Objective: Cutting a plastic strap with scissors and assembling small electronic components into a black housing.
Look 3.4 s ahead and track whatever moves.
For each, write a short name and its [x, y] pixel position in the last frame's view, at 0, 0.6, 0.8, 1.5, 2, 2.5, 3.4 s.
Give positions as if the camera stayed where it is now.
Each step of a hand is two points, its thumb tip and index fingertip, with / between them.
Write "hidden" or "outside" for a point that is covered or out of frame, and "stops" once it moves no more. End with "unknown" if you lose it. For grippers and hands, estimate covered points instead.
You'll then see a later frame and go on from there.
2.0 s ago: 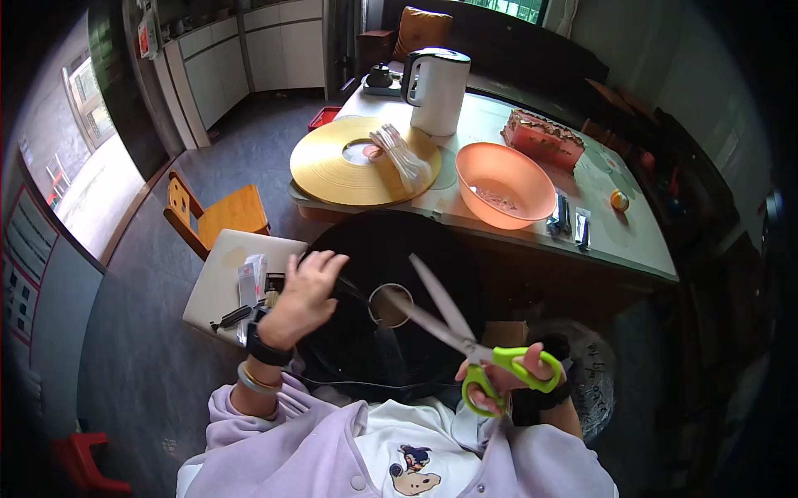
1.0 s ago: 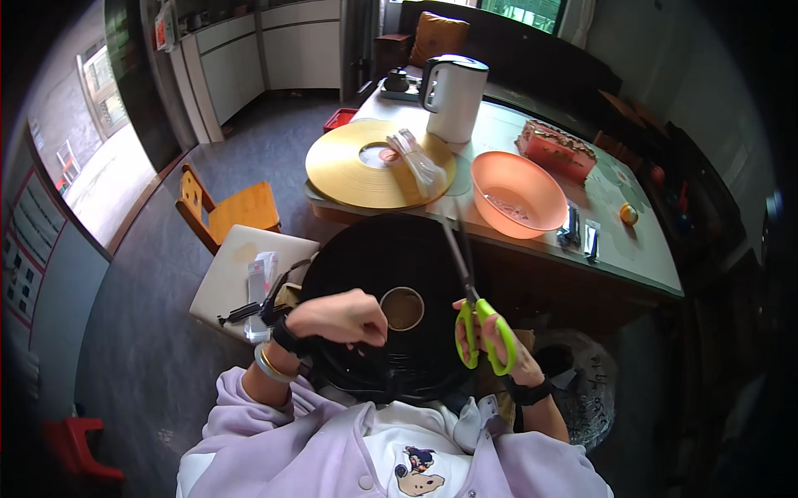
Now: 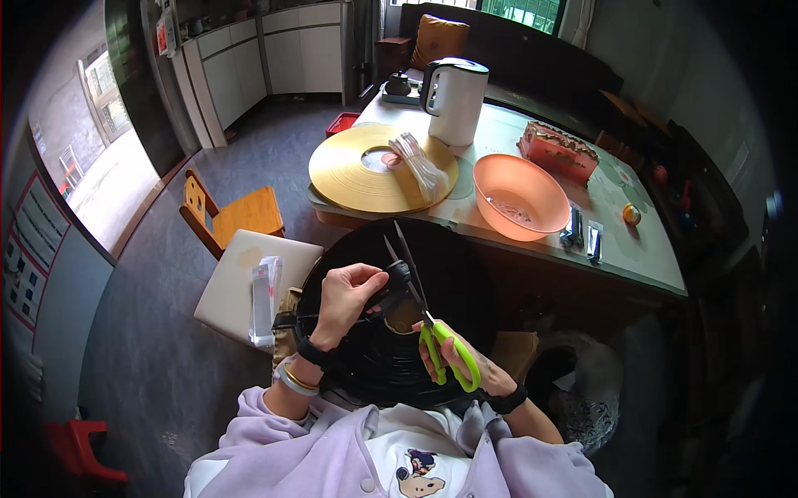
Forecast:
green-handled scissors: [429, 320] [425, 318] [427, 318] [426, 319] [458, 277] [463, 337] [463, 337]
length of black plastic strap: [394, 276] [396, 281] [398, 278] [392, 285] [386, 274] [427, 290] [436, 301]
left hand: [385, 275]/[386, 278] [392, 279]/[393, 282] [391, 278]/[392, 280] [389, 277]/[389, 279] [388, 271]/[389, 272] [420, 281]/[417, 278] [425, 300]/[430, 290]
right hand: [450, 340]/[415, 332] [448, 338]/[413, 330] [450, 341]/[413, 329] [435, 339]/[419, 335] [463, 296]/[469, 274] [445, 268]/[439, 276] [421, 281]/[414, 281]

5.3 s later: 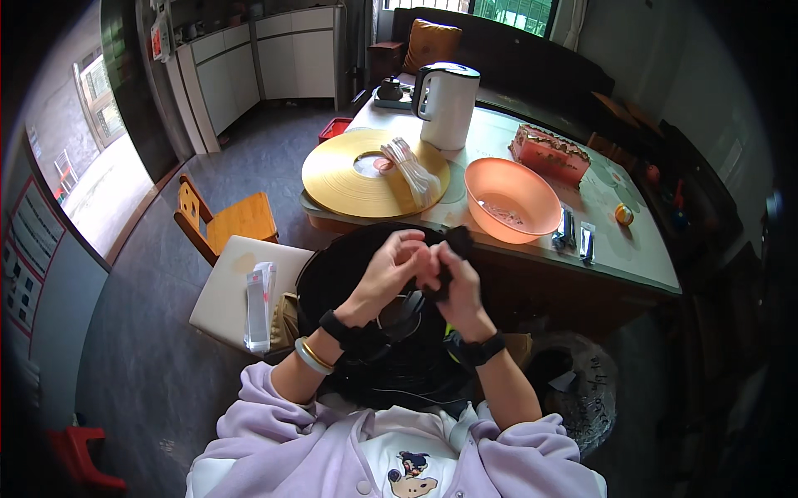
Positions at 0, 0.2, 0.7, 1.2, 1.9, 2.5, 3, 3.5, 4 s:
length of black plastic strap: [449, 259] [500, 238] [424, 275] [482, 246] [419, 306] [423, 308] [421, 320] [415, 317] [418, 323]
left hand: [422, 251]/[426, 244] [422, 317]/[430, 319] [425, 260]/[435, 255] [429, 305]/[438, 298] [415, 290]/[419, 283] [407, 299]/[417, 272] [411, 305]/[420, 284] [412, 308]/[413, 292] [409, 319]/[414, 299]
right hand: [435, 247]/[419, 273] [509, 214]/[493, 237] [433, 247]/[414, 268] [487, 222]/[470, 252] [435, 266]/[400, 300] [404, 320]/[400, 333] [413, 318]/[406, 345] [401, 321]/[401, 343] [406, 331]/[405, 352]

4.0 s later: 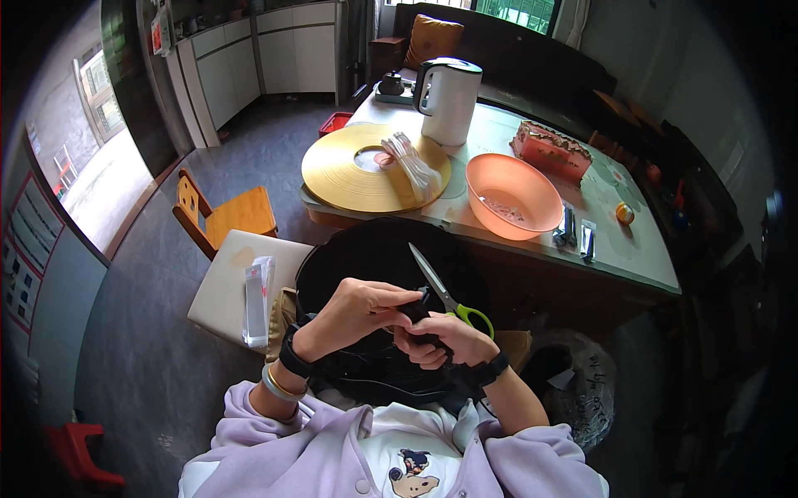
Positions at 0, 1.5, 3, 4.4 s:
length of black plastic strap: [419, 319] [410, 293] [443, 265] [423, 273]
left hand: [410, 315]/[416, 295] [395, 278]/[401, 270] [420, 308]/[420, 294] [255, 315]/[244, 312]
right hand: [406, 327]/[406, 349] [409, 310]/[398, 312] [438, 265]/[423, 261] [424, 273]/[412, 293]

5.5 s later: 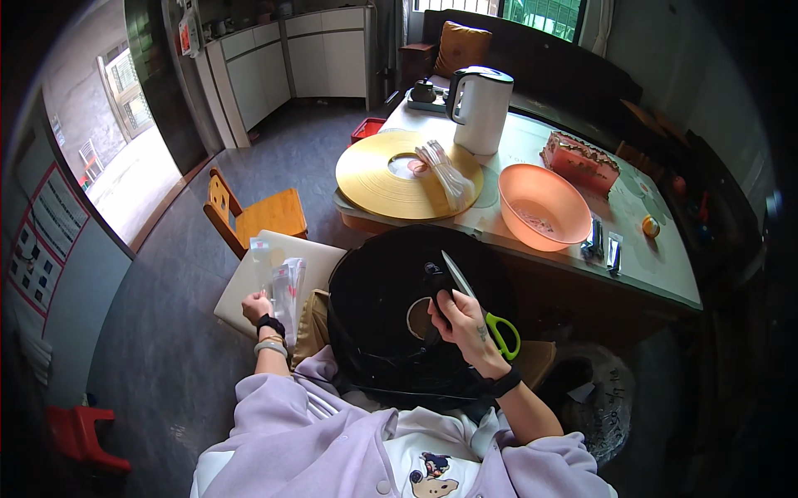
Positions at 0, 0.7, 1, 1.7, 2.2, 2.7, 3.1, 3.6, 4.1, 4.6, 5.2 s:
length of black plastic strap: [440, 289] [430, 295] [435, 306] [460, 283] [471, 286] [466, 276] [470, 274] [455, 300] [452, 298] [445, 291] [439, 285]
clear plastic sleeve with white header: [263, 269] [247, 279] [362, 231] [428, 266] [454, 260] [461, 261] [419, 255] [403, 256] [401, 264] [413, 269] [380, 256]
left hand: [264, 295]/[263, 297] [249, 287]/[245, 291] [351, 231]/[353, 225] [424, 282]/[421, 276] [427, 289]/[437, 285] [442, 292]/[450, 289] [418, 278]/[419, 270] [415, 272]/[419, 277] [435, 287]/[443, 280] [440, 294]/[445, 286] [423, 279]/[425, 275]
right hand: [442, 291]/[432, 313] [433, 295]/[423, 317] [442, 301]/[424, 317] [466, 284]/[460, 292] [479, 277]/[456, 290] [469, 280]/[470, 280] [477, 278]/[471, 291] [460, 305]/[461, 324] [459, 304]/[459, 322] [448, 303]/[459, 275] [468, 296]/[468, 293]

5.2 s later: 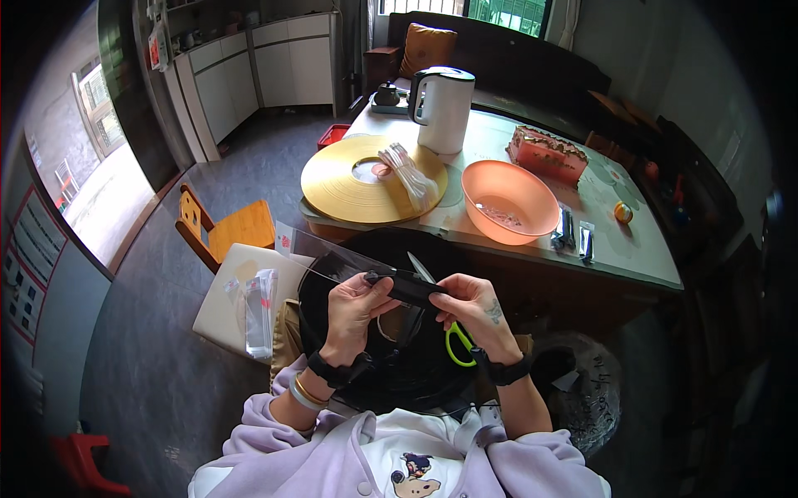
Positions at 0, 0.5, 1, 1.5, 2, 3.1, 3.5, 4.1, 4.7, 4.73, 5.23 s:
length of black plastic strap: [404, 286] [388, 288] [378, 282] [366, 275] [379, 282] [400, 324] [401, 327] [411, 293] [428, 286] [429, 286] [395, 253]
clear plastic sleeve with white header: [339, 261] [341, 273] [348, 275] [346, 274] [372, 282] [393, 327] [396, 329] [407, 285] [431, 278] [431, 277] [395, 246]
left hand: [387, 281]/[389, 277] [396, 288]/[398, 281] [384, 283]/[385, 277] [381, 279]/[382, 274] [422, 321]/[426, 321] [406, 290]/[410, 290] [403, 290]/[406, 292] [445, 349]/[460, 344] [423, 316]/[426, 325] [422, 315]/[425, 325] [401, 285]/[406, 294]
right hand: [434, 295]/[434, 292] [416, 290]/[416, 285] [415, 285]/[415, 277] [426, 278]/[423, 270] [441, 277]/[438, 272] [427, 303]/[423, 296] [416, 299]/[419, 293] [415, 298]/[408, 308] [447, 257]/[435, 253] [446, 257]/[434, 252] [406, 308]/[411, 298]

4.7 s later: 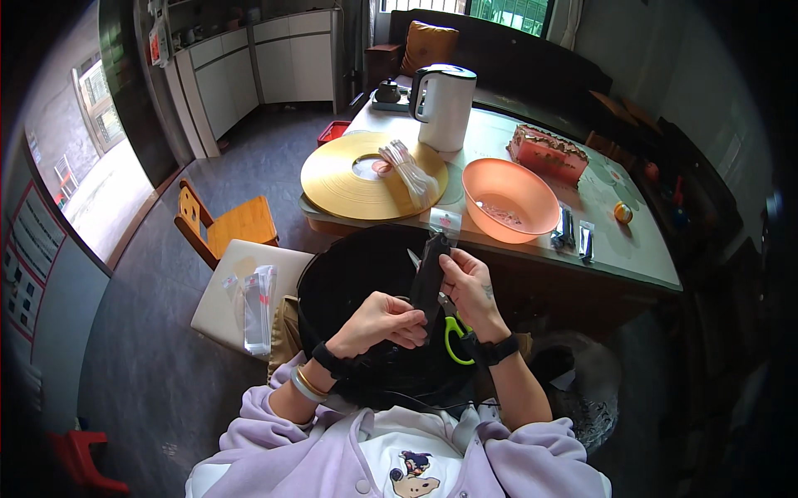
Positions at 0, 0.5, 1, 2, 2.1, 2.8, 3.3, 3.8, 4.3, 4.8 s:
length of black plastic strap: [429, 284] [396, 251] [382, 240] [386, 242] [387, 242] [371, 246] [392, 254] [420, 279] [414, 289] [415, 289]
clear plastic sleeve with white header: [431, 275] [395, 243] [380, 232] [385, 235] [385, 235] [369, 239] [391, 247] [421, 272] [413, 284] [415, 284]
left hand: [422, 313]/[425, 324] [401, 282]/[407, 292] [391, 275]/[397, 282] [396, 277]/[401, 282] [396, 276]/[401, 282] [380, 278]/[385, 289] [397, 287]/[401, 300] [406, 313]/[409, 312] [415, 316]/[422, 307] [412, 314]/[412, 310]
right hand: [446, 255]/[435, 250] [406, 306]/[412, 296] [406, 304]/[411, 296] [401, 300]/[402, 294] [402, 300]/[403, 294] [528, 230]/[532, 226] [533, 207]/[534, 205] [430, 308]/[421, 279] [425, 314]/[425, 282] [428, 317]/[429, 309]

